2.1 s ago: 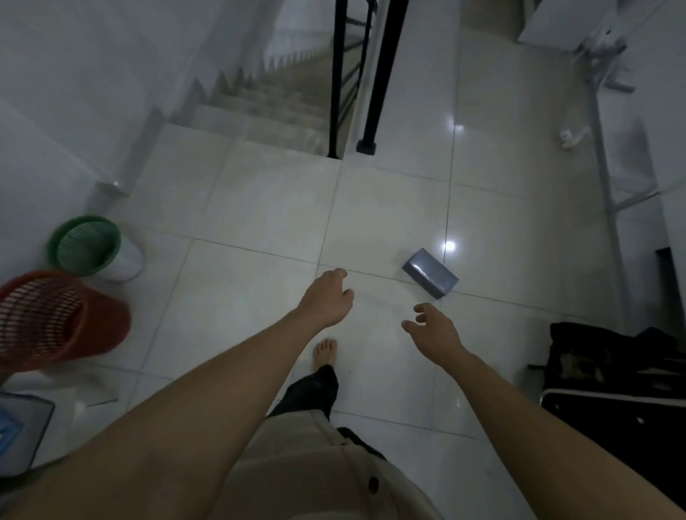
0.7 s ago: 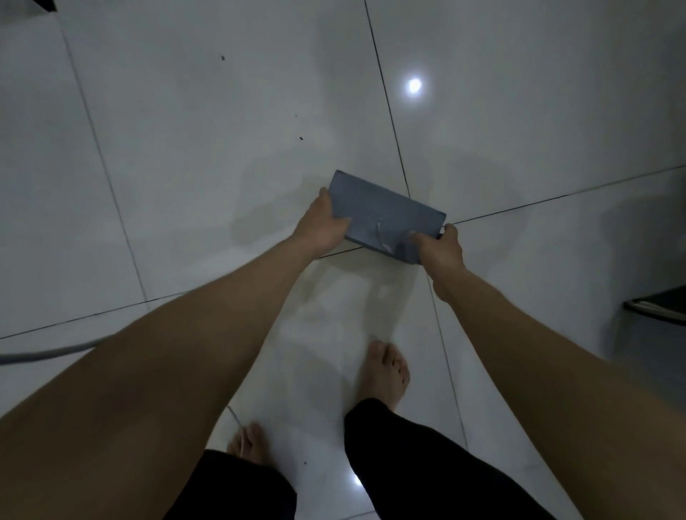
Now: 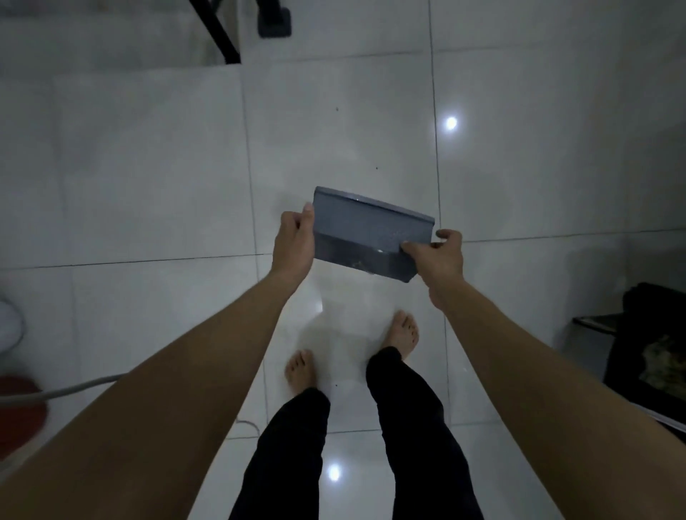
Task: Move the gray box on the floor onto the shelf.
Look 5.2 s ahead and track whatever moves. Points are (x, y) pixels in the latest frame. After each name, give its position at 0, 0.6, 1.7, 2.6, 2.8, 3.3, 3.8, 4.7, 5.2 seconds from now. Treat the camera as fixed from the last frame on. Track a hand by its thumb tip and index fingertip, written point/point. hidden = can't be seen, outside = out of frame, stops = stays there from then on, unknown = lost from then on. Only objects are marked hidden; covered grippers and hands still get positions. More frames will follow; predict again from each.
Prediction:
gray tissue box: (372, 234) (34, 317) hidden hidden hidden hidden outside outside outside
left hand: (307, 204)/(309, 224) outside unknown
right hand: (404, 243)/(436, 234) (159, 337)/(160, 239) unknown

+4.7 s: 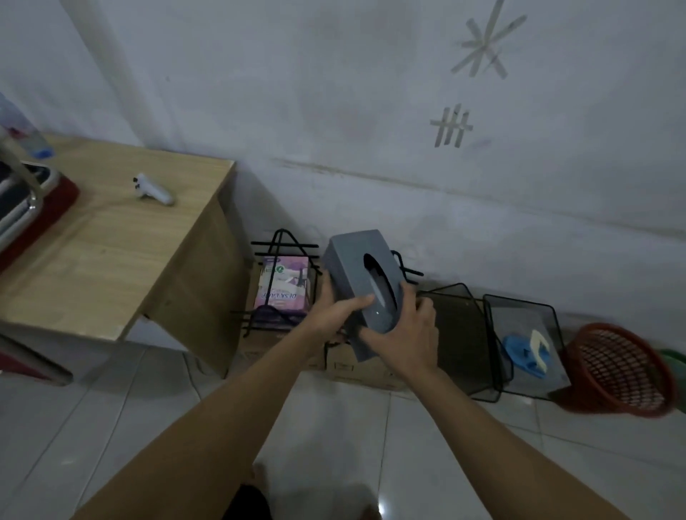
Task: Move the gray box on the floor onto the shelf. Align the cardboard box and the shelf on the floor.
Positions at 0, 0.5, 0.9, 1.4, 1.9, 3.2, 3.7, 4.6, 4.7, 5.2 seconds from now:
gray tissue box: (363, 287) (349, 270) (344, 285) (360, 315) (365, 323) stops
large cardboard box: (270, 338) (270, 338) (270, 338) (270, 338) (270, 338) (286, 353) (273, 340) (272, 329) stops
black wire rack: (279, 284) (279, 284) (279, 284) (279, 284) (279, 284) (280, 290) (264, 279) (267, 265) (267, 266) (263, 272)
black wire rack: (405, 273) (405, 273) (378, 311) (379, 314) (377, 307) stops
purple desk lamp box: (283, 289) (283, 289) (283, 289) (283, 289) (283, 289) (284, 298) (269, 286) (271, 274) (271, 274) (268, 280)
left hand: (372, 297)/(345, 266) (341, 275)/(329, 258) (338, 294)/(327, 277) (353, 317)/(350, 317) (355, 310)/(355, 314) (255, 354)/(254, 356) (248, 342)/(242, 336) (248, 322)/(225, 299) stops
right hand: (356, 328)/(403, 282) (339, 313)/(366, 286) (363, 321)/(378, 309) (355, 342)/(374, 333) (370, 352)/(390, 340) (294, 350)/(315, 333) (285, 340)/(290, 332) (286, 318)/(291, 307) (286, 316)/(291, 306) (279, 327)/(286, 314)

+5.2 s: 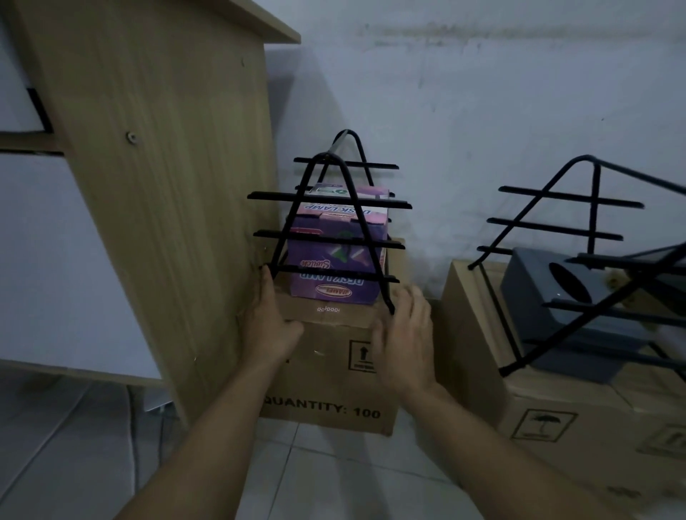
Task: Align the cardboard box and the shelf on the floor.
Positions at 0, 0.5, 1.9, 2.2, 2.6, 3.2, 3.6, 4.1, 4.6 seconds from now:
gray tissue box: (571, 311) (571, 311) (571, 311) (571, 311) (571, 311) (545, 302) (494, 292) (479, 285) (477, 282)
large cardboard box: (330, 359) (329, 358) (318, 354) (318, 347) stops
large cardboard box: (573, 418) (573, 418) (573, 418) (573, 418) (571, 413) (550, 403) (505, 387) (491, 372) (492, 374)
black wire rack: (590, 263) (590, 263) (590, 263) (590, 263) (590, 263) (566, 259) (516, 249) (507, 244) (510, 243)
purple desk lamp box: (338, 244) (341, 240) (327, 235) stops
left hand: (294, 322)/(263, 266) (319, 308)/(312, 284) (349, 320)/(345, 296) (470, 354)/(467, 347) (587, 414)/(526, 340) (554, 398)/(500, 328) (490, 378)/(450, 319) (463, 358)/(442, 314) (456, 379)/(447, 331)
right hand: (378, 320)/(393, 290) (333, 311)/(361, 277) (400, 360)/(392, 327) (507, 413)/(504, 399) outside outside (619, 382)/(618, 378) (600, 367)/(592, 370) (587, 360)/(592, 368)

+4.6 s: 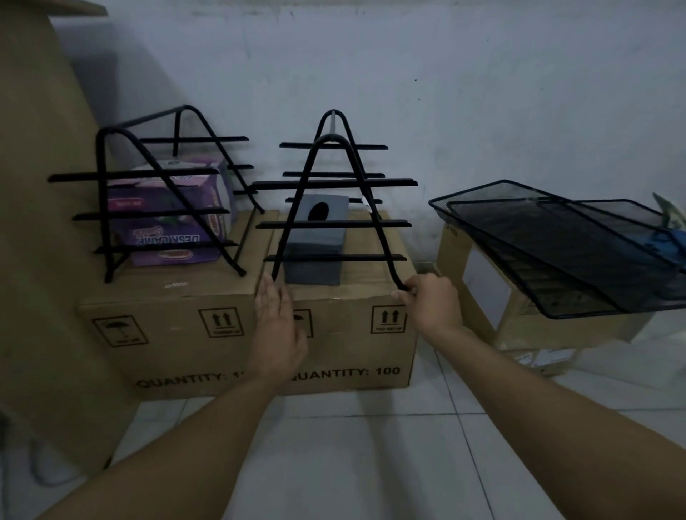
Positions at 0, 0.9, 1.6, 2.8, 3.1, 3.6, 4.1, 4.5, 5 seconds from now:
large cardboard box: (343, 316) (343, 311) (337, 315) (359, 326) (359, 326) (351, 317) (342, 316) stops
left hand: (292, 325)/(282, 284) (275, 308)/(276, 287) (279, 310)/(283, 285) (513, 343)/(516, 328) (410, 316)/(403, 304) (293, 313)/(250, 296) (295, 316)/(255, 297) (294, 316)/(252, 293) (291, 324)/(253, 288)
right hand: (395, 288)/(403, 294) (318, 283)/(330, 260) (332, 282)/(341, 272) (572, 382)/(574, 370) (475, 349)/(474, 330) (398, 306)/(406, 281) (404, 303)/(414, 277) (404, 302)/(408, 275) (408, 301)/(408, 276)

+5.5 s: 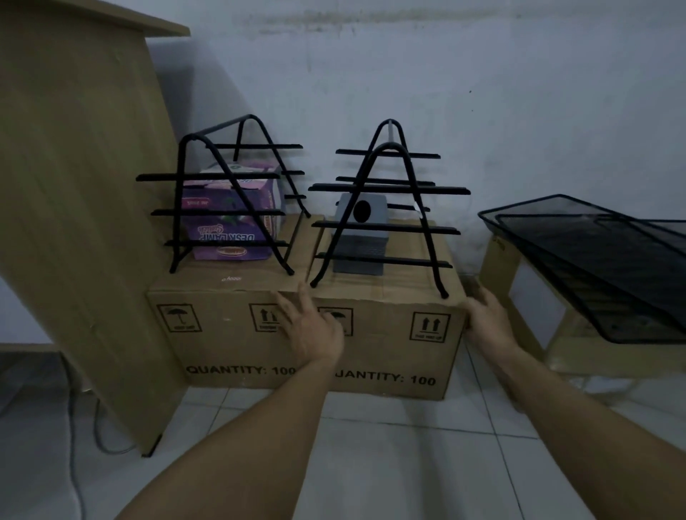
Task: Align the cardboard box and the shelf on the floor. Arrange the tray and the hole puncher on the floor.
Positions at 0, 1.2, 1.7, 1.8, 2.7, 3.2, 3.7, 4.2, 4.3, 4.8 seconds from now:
small cardboard box with white labels: (584, 386) (584, 386) (584, 386) (584, 386) (599, 392) (557, 384) (531, 382) (525, 375) (522, 373) (519, 364)
small plain cardboard box: (584, 332) (584, 332) (584, 332) (584, 332) (576, 338) (534, 334) (514, 333) (513, 322) (511, 320) (511, 312)
black mesh tray: (595, 257) (595, 257) (595, 257) (595, 257) (594, 257) (550, 250) (521, 252) (519, 246) (517, 243) (516, 237)
black mesh tray: (609, 287) (609, 287) (609, 287) (609, 287) (612, 290) (563, 282) (533, 281) (533, 274) (530, 271) (528, 262)
left hand: (322, 313)/(302, 280) (365, 328)/(364, 317) (530, 354)/(534, 341) (552, 356)/(555, 343) (576, 377)/(531, 347) (525, 364)/(491, 340) (509, 384)/(467, 355) (518, 395)/(486, 350) (519, 396)/(485, 352) (507, 392)/(485, 350)
right hand: (449, 304)/(462, 288) (468, 313)/(490, 317) (582, 409)/(591, 403) (631, 410)/(639, 403) (646, 385)/(678, 362) (593, 369)/(616, 348) (571, 366)/(588, 349) (564, 356)/(571, 360) (563, 352)/(572, 358) (547, 371)/(582, 341)

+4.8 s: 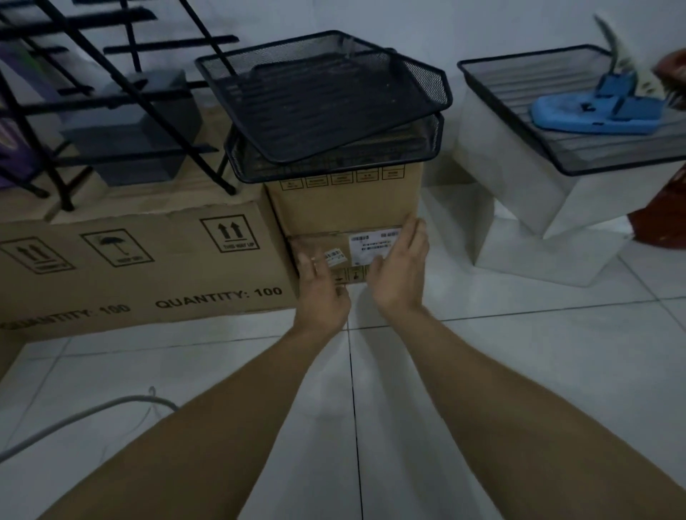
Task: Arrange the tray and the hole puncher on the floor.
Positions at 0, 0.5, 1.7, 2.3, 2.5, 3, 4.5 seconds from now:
black mesh tray: (324, 94) (328, 93) (306, 69) (323, 97) (326, 98) (324, 91) (321, 94)
black mesh tray: (334, 127) (336, 125) (310, 92) (320, 105) (324, 105) (321, 100) (326, 110)
left hand: (338, 288)/(315, 246) (338, 273)/(319, 230) (272, 101)/(250, 119) (236, 149)/(222, 125) (235, 145)/(231, 128) (294, 153)/(294, 131) (552, 142)/(552, 157)
right hand: (379, 258)/(413, 217) (362, 260)/(364, 222) (381, 144)/(392, 104) (397, 145)/(427, 88) (394, 147)/(422, 109) (380, 141)/(374, 122) (670, 168)/outside

